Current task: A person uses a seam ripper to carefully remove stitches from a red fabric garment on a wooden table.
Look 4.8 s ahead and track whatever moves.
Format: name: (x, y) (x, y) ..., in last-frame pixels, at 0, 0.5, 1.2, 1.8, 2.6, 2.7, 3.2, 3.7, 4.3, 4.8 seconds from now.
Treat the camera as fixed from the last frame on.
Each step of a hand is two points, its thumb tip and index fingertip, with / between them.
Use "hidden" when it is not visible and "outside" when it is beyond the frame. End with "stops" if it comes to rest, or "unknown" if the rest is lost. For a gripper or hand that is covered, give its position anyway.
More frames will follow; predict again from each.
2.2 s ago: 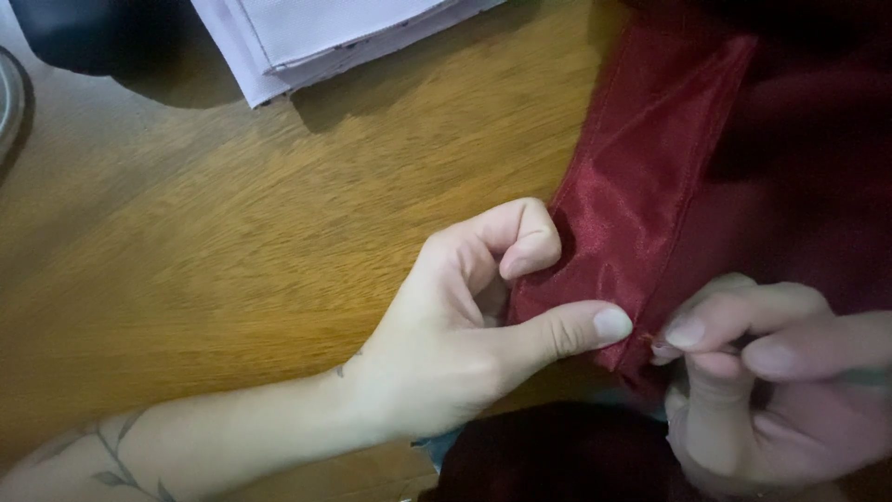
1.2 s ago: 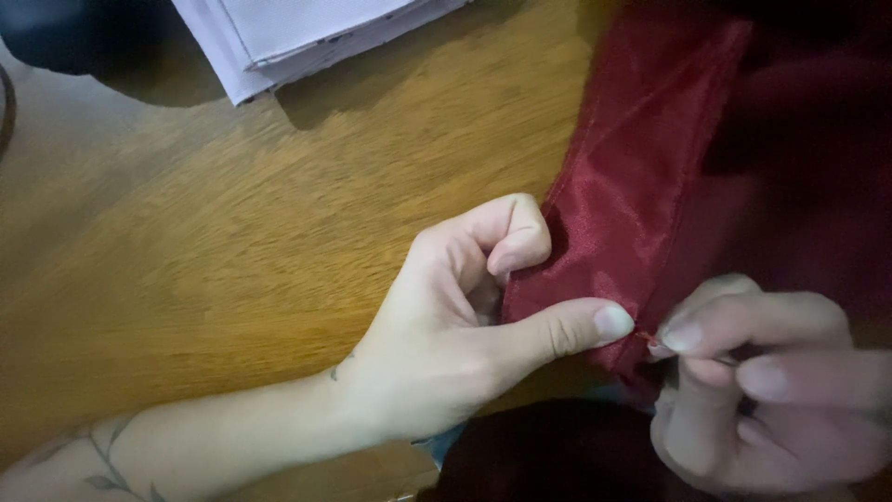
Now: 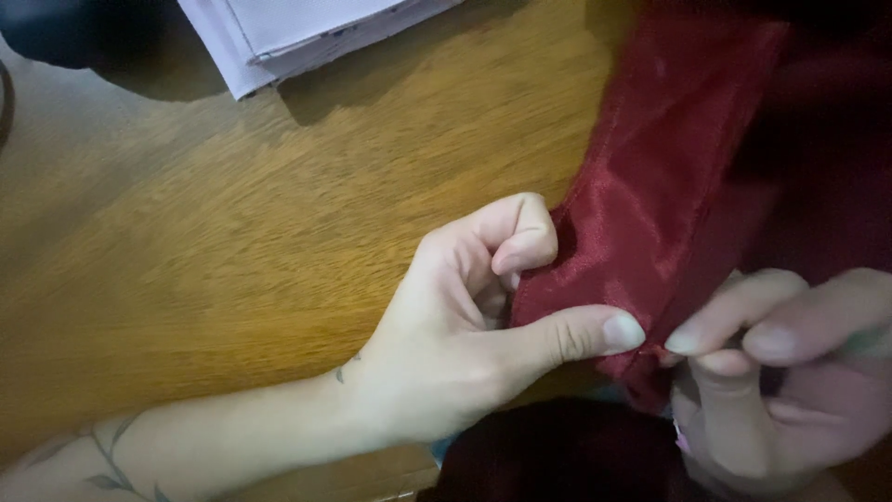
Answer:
green-handled seam ripper: (739, 346) (772, 346) (754, 374) (744, 368) (751, 375) (748, 376) (741, 370) (751, 368) (750, 377) (733, 400)
right hand: (705, 340)/(760, 346) (751, 356)/(801, 344) (730, 369)/(781, 390) (715, 355)/(776, 378) (723, 371)/(784, 389) (721, 365)/(779, 389) (705, 351)/(766, 377) (704, 365)/(771, 382) (717, 376)/(776, 392) (700, 367)/(752, 413)

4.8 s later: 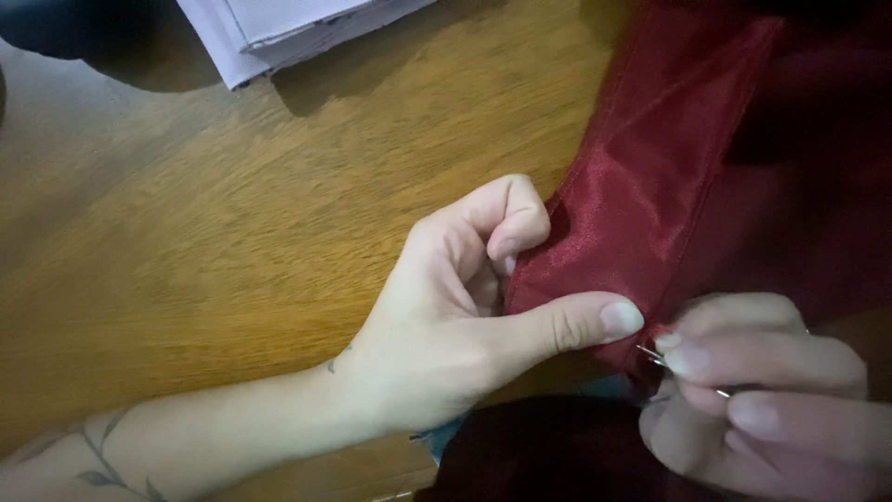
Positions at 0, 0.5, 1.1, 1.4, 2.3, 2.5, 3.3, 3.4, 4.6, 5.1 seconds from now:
green-handled seam ripper: (728, 393) (736, 381) (723, 389) (732, 382) outside outside outside outside (811, 267) outside
left hand: (626, 319)/(491, 268) (621, 315)/(488, 264) (622, 316)/(493, 265) (626, 317)/(494, 268) (694, 370)/(554, 324) (785, 399)/(604, 370) outside outside (589, 286)/(486, 177) outside/(707, 145)
right hand: (695, 360)/(747, 405) (709, 355)/(766, 384) (700, 370)/(744, 392) (715, 369)/(764, 387) (852, 435)/outside outside outside outside (661, 239)/(690, 200) (790, 320)/(834, 329)

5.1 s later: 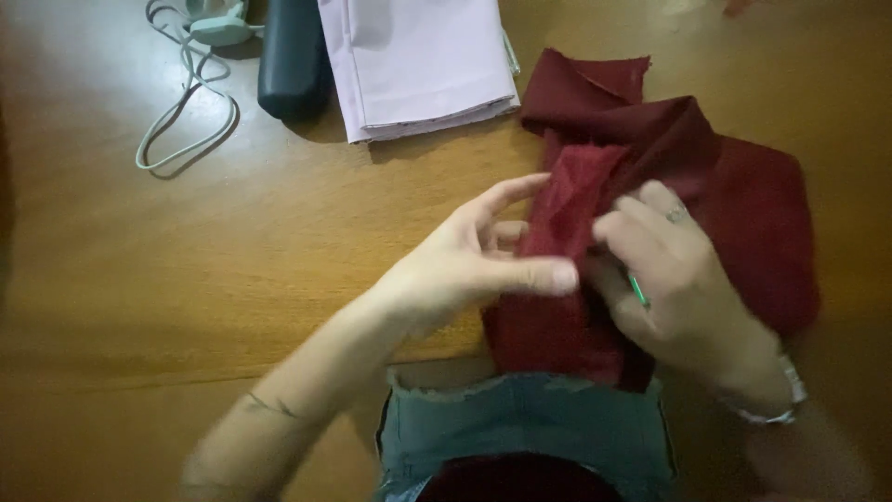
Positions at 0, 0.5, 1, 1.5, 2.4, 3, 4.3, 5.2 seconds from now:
dark red fabric garment: (648, 223) (604, 176) (537, 62) (533, 107) (510, 102) (489, 80) (500, 111) (499, 113)
green-handled seam ripper: (634, 286) (667, 209) (649, 202) (658, 226) hidden hidden (564, 275) (579, 251)
left hand: (558, 282)/(559, 180) (466, 154)/(460, 113) (375, 135)/(446, 176) (464, 209)/(466, 176) (469, 196)/(478, 172) (471, 205)/(484, 176) (483, 234)/(491, 195) (483, 234)/(493, 191)
right hand: (588, 252)/(606, 257) (585, 205)/(619, 217) (580, 193)/(580, 190) (568, 224)/(543, 207) (548, 213)/(524, 209) (588, 285)/(551, 249) (599, 321)/(578, 281) unknown

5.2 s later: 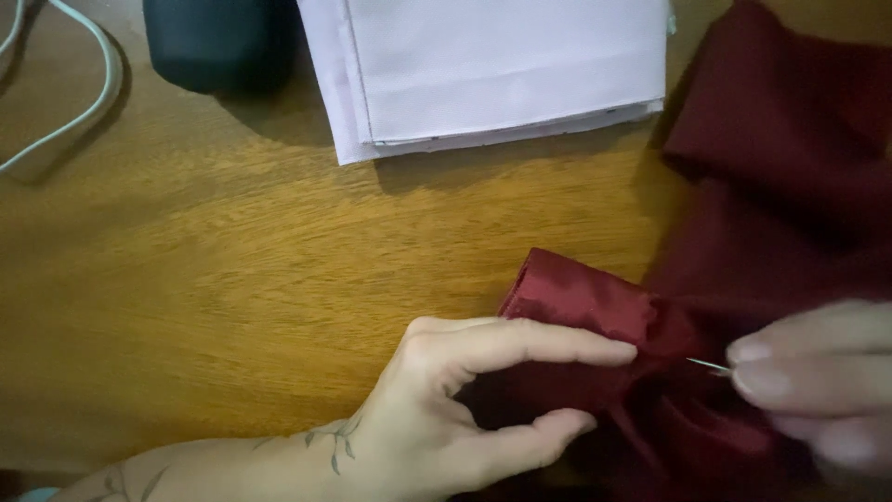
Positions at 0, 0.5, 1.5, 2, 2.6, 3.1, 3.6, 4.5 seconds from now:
dark red fabric garment: (732, 286) (752, 300) (775, 327) outside (860, 349) (792, 306) (788, 302) (769, 300)
green-handled seam ripper: (741, 428) (785, 441) hidden hidden hidden hidden (816, 418) hidden
left hand: (594, 421)/(622, 344) (605, 427)/(636, 343) (628, 474)/(661, 369) (648, 462)/(658, 413) (643, 455)/(657, 351) (632, 470)/(648, 344) (605, 399)/(647, 353) (626, 454)/(640, 393)

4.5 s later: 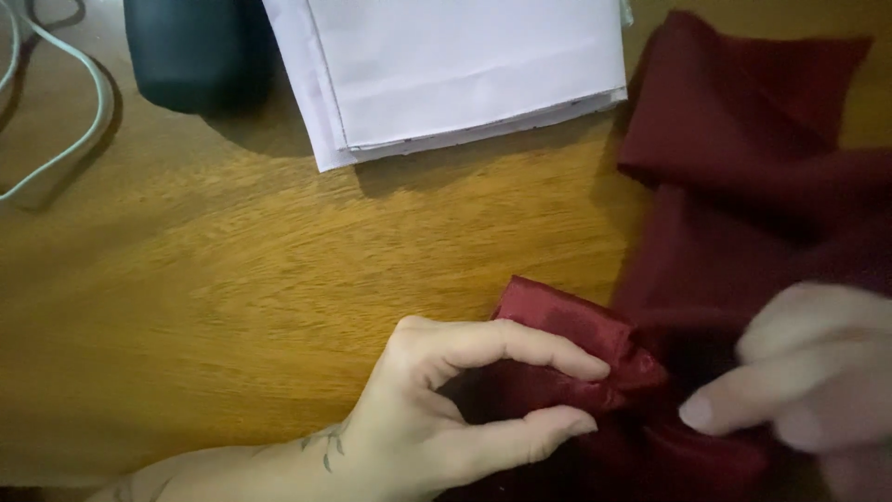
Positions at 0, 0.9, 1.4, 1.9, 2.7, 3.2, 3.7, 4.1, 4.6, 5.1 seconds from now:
dark red fabric garment: (711, 272) (714, 267) (712, 270) (716, 282) (716, 296) (767, 322) (784, 324) (804, 333) (804, 347) (780, 328)
green-handled seam ripper: hidden (720, 371) (852, 342) (849, 304) (846, 258) hidden hidden hidden hidden hidden
left hand: (587, 428)/(599, 370) (590, 432)/(604, 349) (591, 432)/(602, 348) (588, 432)/(606, 329) (593, 426)/(606, 344) (596, 420)/(612, 355) (595, 414)/(606, 332) (603, 432)/(618, 351) (606, 459)/(609, 326) (598, 435)/(602, 316)
right hand: (837, 459)/(767, 416) (729, 394)/(691, 369) (813, 421)/(739, 379) (699, 409)/(607, 367) (763, 281)/(794, 301) (818, 111)/(793, 140) (661, 426)/(638, 370) (696, 350)/(689, 337) outside (613, 438)/(658, 386)

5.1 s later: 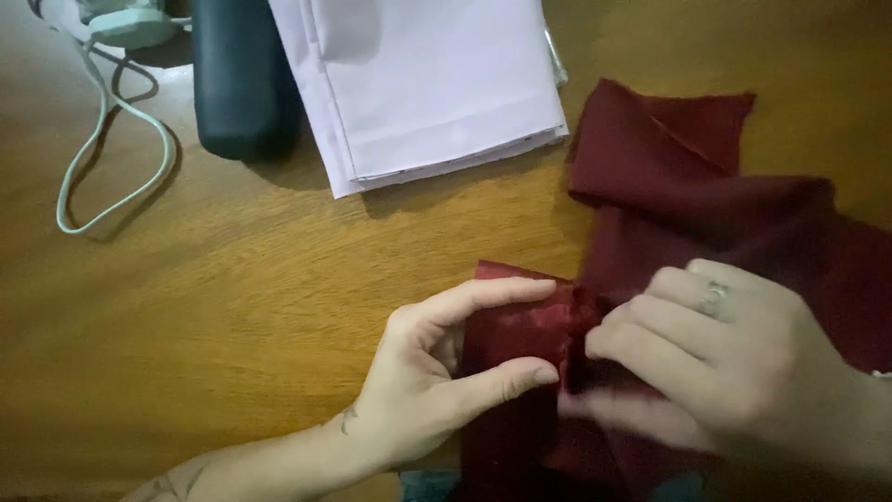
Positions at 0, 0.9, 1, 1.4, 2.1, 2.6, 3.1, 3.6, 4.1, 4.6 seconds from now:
dark red fabric garment: (676, 286) (664, 272) (663, 273) (661, 271) (653, 273) (653, 275) (633, 273) (626, 268) stops
green-handled seam ripper: hidden hidden hidden hidden (650, 349) (636, 321) (626, 336) (616, 351) (615, 357) (617, 359)
left hand: (549, 377)/(550, 290) (518, 325)/(544, 318) (515, 321)/(548, 315) (542, 381)/(542, 319) (557, 399)/(540, 363) (560, 397)/(586, 359) (542, 390)/(568, 329) (538, 378)/(556, 314) stops
right hand: (569, 392)/(601, 346) (614, 344)/(615, 327) (600, 393)/(599, 323) (607, 374)/(579, 352) (582, 355)/(592, 359) (575, 324)/(591, 328) (758, 424)/(735, 414) (614, 370)/(602, 336) (630, 390)/(601, 357) (625, 388)/(604, 368)

